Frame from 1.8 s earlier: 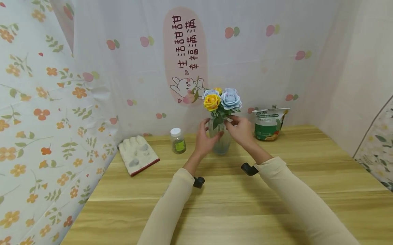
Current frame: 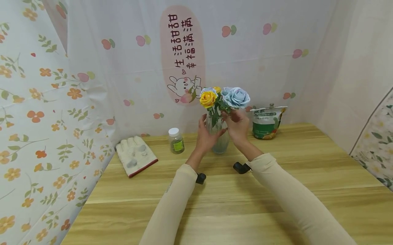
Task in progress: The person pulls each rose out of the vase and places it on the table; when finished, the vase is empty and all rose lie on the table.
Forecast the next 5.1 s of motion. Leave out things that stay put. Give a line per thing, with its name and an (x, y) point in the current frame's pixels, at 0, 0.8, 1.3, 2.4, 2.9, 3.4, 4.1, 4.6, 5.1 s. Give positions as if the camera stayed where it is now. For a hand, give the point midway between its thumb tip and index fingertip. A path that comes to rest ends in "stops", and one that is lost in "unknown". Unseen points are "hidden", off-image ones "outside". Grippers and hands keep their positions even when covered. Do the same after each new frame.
light blue rose: (237, 98) (249, 94) (265, 91) (287, 88) (275, 104) (278, 102) (252, 110) (254, 120) (248, 128)
right hand: (226, 112) (232, 108) (239, 105) (261, 125) (264, 136) (264, 136) (262, 141) (259, 145) (260, 152)

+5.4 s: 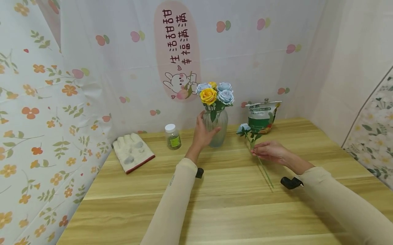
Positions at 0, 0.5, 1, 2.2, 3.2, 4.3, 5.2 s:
yellow rose: (208, 97) (208, 97) (208, 97) (208, 97) (208, 97) (212, 95) (222, 90)
right hand: (257, 149) (256, 152) (256, 154) (262, 153) (231, 126) (214, 107) (219, 101)

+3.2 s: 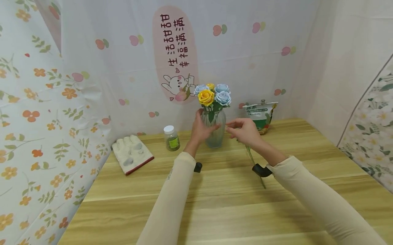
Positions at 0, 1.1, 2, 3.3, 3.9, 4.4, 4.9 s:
yellow rose: (206, 97) (210, 97) (219, 92) (228, 91) (223, 90) (216, 85) (233, 68)
right hand: (228, 127) (211, 109) (216, 103) (219, 100) (215, 103) (212, 101) (222, 91)

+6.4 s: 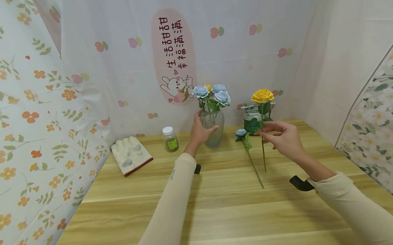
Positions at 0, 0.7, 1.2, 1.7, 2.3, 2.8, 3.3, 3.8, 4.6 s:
yellow rose: (262, 97) (264, 118) (262, 126) (260, 130) (257, 133) (258, 134) (258, 134) (258, 134) hidden
right hand: (264, 129) (272, 143) (273, 149) (271, 151) (269, 153) (274, 151) (272, 140) (257, 129) (229, 115)

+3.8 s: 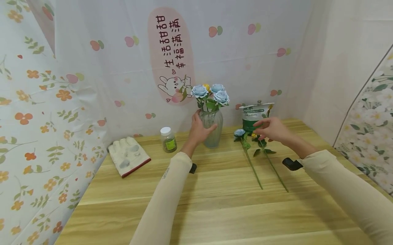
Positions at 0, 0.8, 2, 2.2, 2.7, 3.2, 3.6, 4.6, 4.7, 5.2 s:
light blue rose: (221, 97) (221, 97) (220, 96) (223, 93) (233, 88) (232, 87) (232, 90) (235, 84) (236, 81) (243, 67)
right hand: (256, 129) (227, 116) (219, 106) (221, 104) (226, 97) (227, 98) (224, 101) (225, 102) (224, 99) (226, 91)

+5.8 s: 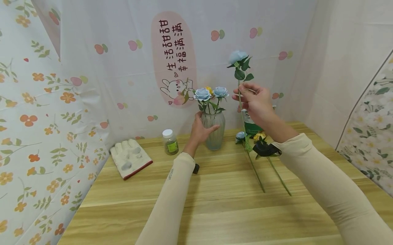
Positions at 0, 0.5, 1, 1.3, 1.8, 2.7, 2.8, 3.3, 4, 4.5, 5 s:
light blue rose: (238, 58) (237, 87) (262, 93) (266, 105) (287, 110) (288, 124) (288, 126) (281, 133) (276, 134) stops
right hand: (240, 85) (238, 118) (256, 125) (263, 140) (284, 140) (299, 150) (299, 150) (292, 154) (288, 151) (296, 144) (288, 131)

